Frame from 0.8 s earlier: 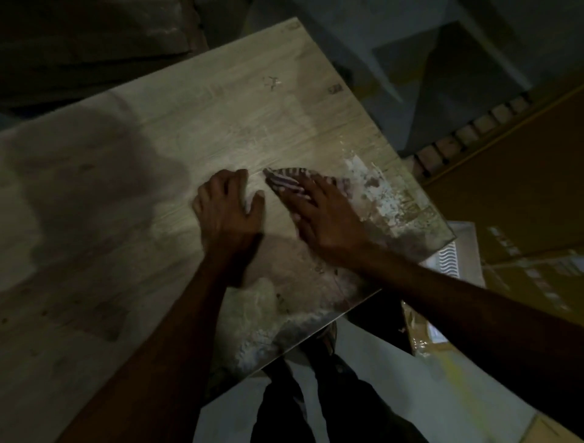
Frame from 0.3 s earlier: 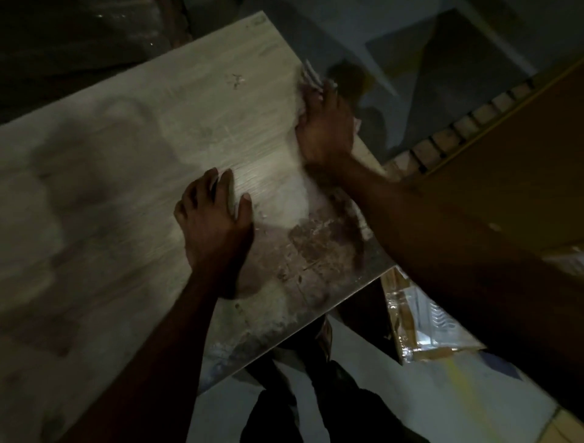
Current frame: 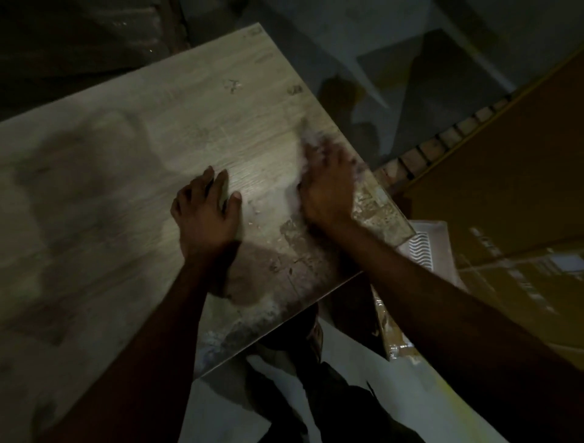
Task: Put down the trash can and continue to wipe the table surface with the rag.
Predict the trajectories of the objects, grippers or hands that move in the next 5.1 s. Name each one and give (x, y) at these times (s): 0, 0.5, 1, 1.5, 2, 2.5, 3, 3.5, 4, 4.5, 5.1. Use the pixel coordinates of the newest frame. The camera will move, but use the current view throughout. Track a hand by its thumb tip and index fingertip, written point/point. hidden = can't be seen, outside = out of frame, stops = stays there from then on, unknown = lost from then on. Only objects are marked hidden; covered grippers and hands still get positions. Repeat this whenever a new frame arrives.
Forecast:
purple and white checked rag: (328, 157) (254, 248) (194, 306) (204, 325) (302, 232) (327, 126) (353, 205) (235, 287) (148, 361) (25, 410) (0, 442)
left hand: (232, 196)/(222, 176) (172, 281)/(167, 261) (137, 327)/(134, 292) (147, 299)/(137, 292) (249, 267)/(251, 238) (258, 213)/(251, 187) (272, 210)/(255, 190) (176, 301)/(177, 275) (86, 357)/(87, 332) outside outside
right hand: (299, 180)/(301, 153) (254, 276)/(238, 246) (199, 339)/(189, 303) (215, 346)/(188, 322) (302, 254)/(293, 225) (308, 151)/(308, 119) (343, 230)/(343, 201) (228, 322)/(203, 296) (145, 397)/(122, 367) outside outside

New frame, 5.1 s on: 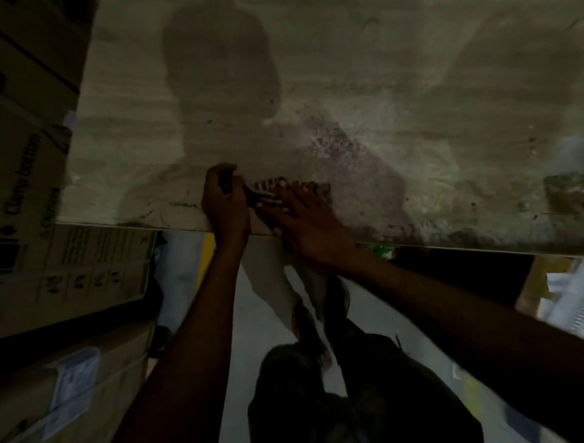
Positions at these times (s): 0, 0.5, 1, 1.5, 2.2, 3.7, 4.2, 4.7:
purple and white checked rag: (287, 196) (244, 141) (191, 99) (225, 158) (139, 180) (436, 92) (413, 84) (419, 150)
left hand: (234, 175)/(233, 168) (181, 124)/(181, 119) (122, 104)/(129, 105) (117, 110)/(124, 111) (32, 94)/(58, 103) (360, 78)/(343, 52) (360, 110)/(344, 80) (359, 182)/(348, 159)
right hand: (279, 232)/(262, 205) (233, 171)/(218, 143) (186, 115)/(177, 73) (193, 191)/(186, 160) (130, 205)/(110, 191) (433, 108)/(436, 61) (415, 110)/(425, 66) (418, 152)/(429, 118)

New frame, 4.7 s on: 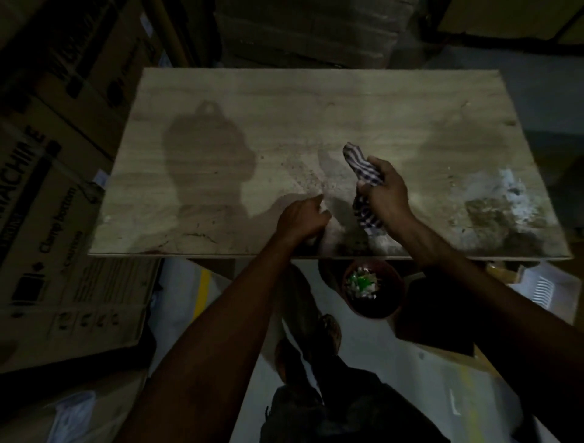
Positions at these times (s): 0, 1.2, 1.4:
purple and white checked rag: (365, 183) (471, 74) (510, 110)
left hand: (328, 208)/(320, 194) outside (423, 29)/outside
right hand: (363, 184)/(368, 162) (521, 34)/(454, 11) (577, 69)/(520, 42)

